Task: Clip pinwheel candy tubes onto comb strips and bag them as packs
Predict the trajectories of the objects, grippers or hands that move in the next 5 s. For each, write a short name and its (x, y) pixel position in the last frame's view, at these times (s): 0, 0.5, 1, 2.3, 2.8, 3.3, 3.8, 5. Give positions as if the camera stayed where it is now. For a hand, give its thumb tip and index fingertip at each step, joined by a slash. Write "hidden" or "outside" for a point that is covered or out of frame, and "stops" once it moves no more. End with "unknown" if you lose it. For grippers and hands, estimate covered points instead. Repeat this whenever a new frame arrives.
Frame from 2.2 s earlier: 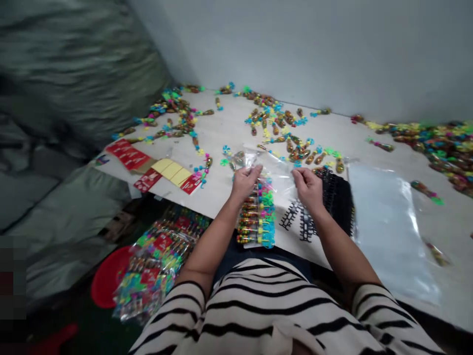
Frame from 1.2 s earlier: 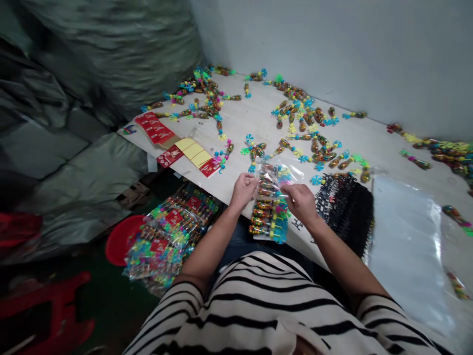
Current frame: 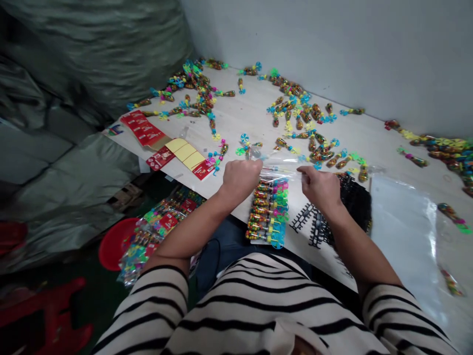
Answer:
clear plastic bag: (276, 172) (281, 165) (304, 81) (271, 141) (273, 143) (279, 158) (280, 204) (282, 173)
strip of pinwheel candy tubes: (268, 210) (268, 210) (268, 210) (268, 210) (268, 210) (268, 210) (268, 210) (277, 167)
white slotted card: (258, 243) (258, 243) (258, 243) (258, 243) (258, 243) hidden hidden (288, 226)
left hand: (254, 170)/(256, 171) (254, 156)/(256, 157) (257, 143)/(256, 147) unknown
right hand: (304, 177)/(298, 171) (307, 174)/(304, 171) (311, 134)/(306, 127) (281, 166)/(284, 164) (286, 170)/(288, 170) (298, 185)/(297, 186) (298, 267)/(297, 272) (313, 279)/(299, 278)

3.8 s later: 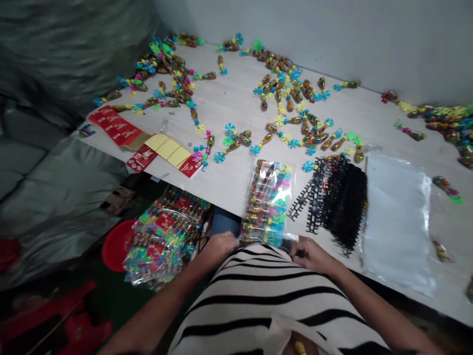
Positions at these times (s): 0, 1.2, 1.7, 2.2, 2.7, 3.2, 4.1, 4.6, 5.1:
clear plastic bag: (268, 203) (267, 170) (274, 189) (274, 189) (272, 186) (281, 195) (273, 204) (274, 202) (274, 194)
strip of pinwheel candy tubes: (268, 202) (266, 158) (270, 171) (270, 171) (269, 173) (277, 179) (275, 184) stops
white slotted card: hidden (283, 220) (287, 227) (376, 200) (364, 183) stops
left hand: (235, 246)/(237, 251) (264, 225)/(267, 208) (261, 214)/(259, 213) (251, 223)/(250, 227) (275, 206)/(275, 198) (260, 208)/(256, 190) (256, 233)/(253, 246) (255, 233)/(254, 246) (242, 226)/(242, 230)
right hand: (295, 257)/(295, 262) (310, 269)/(295, 272) (301, 234)/(307, 214) (392, 218)/(403, 209) (289, 208)/(284, 194) (291, 228)/(302, 206) (255, 246)/(256, 243) (256, 249)/(257, 250) unknown

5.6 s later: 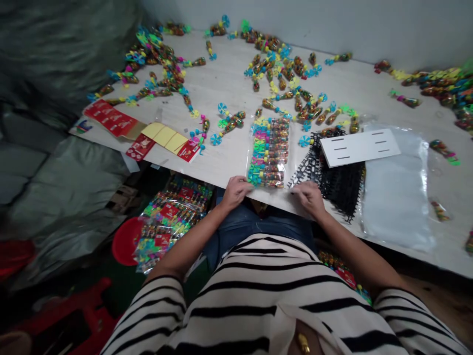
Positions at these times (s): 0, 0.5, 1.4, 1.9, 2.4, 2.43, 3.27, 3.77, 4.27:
clear plastic bag: (269, 156) (268, 154) (261, 175) (249, 175) stops
strip of pinwheel candy tubes: (269, 154) (268, 154) (261, 174) (249, 175) stops
yellow label backing sheet: (169, 139) (169, 139) (169, 139) (166, 143) (168, 141) (169, 139) (216, 159) (206, 152) (181, 136)
red label sticker: (188, 151) (188, 151) (188, 151) (188, 151) (184, 156) (182, 155) (220, 179) (237, 154) (252, 177)
left hand: (252, 187)/(254, 190) (244, 170)/(244, 174) (223, 166)/(225, 167) (174, 149)/(164, 154) (174, 141)/(167, 142) (172, 138)/(167, 141) (211, 154)/(214, 164) (191, 139)/(193, 142) (157, 143)/(150, 140)
right hand: (293, 189)/(290, 194) (294, 175)/(296, 177) (294, 175)/(295, 169) (281, 170)/(283, 160) (279, 170)/(280, 164) (280, 170)/(279, 164) (218, 171)/(217, 170) (245, 146)/(249, 150) (240, 171)/(244, 170)

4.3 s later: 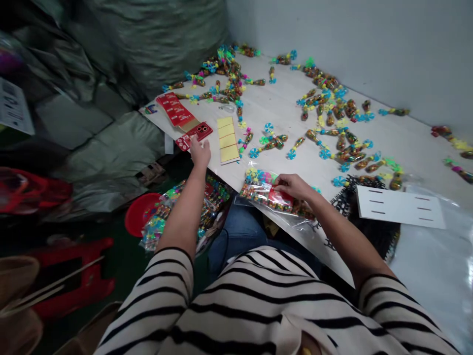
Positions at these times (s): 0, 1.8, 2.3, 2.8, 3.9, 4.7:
clear plastic bag: (279, 197) outside hidden hidden outside hidden
strip of pinwheel candy tubes: (279, 196) outside hidden hidden outside hidden
red label sticker: (280, 197) outside hidden hidden outside hidden
left hand: (207, 140)/(202, 135) (358, 234)/(350, 227) (344, 221)/(339, 216) (343, 220)/(337, 216) (339, 219)/(333, 215) (285, 185)/(285, 180)

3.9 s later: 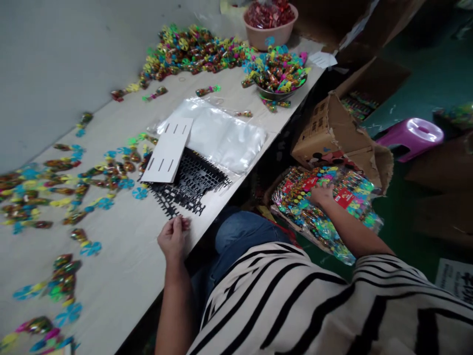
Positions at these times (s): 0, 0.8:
left hand: (180, 218)/(183, 217) (128, 287)/(127, 281)
right hand: (307, 196)/(312, 190) (216, 225)/(211, 228)

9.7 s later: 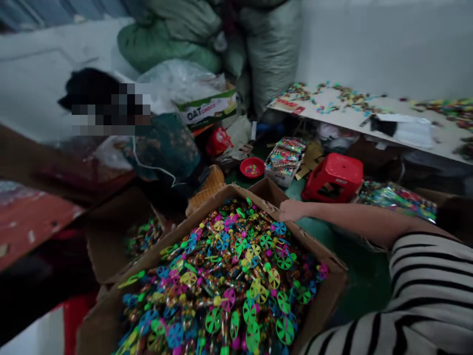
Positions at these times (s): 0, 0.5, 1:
cardboard box of pinwheel candy tubes: (218, 281) (305, 197) (343, 137)
right hand: (282, 219)/(285, 219) (382, 181)/(387, 187) (410, 131)/(417, 132)

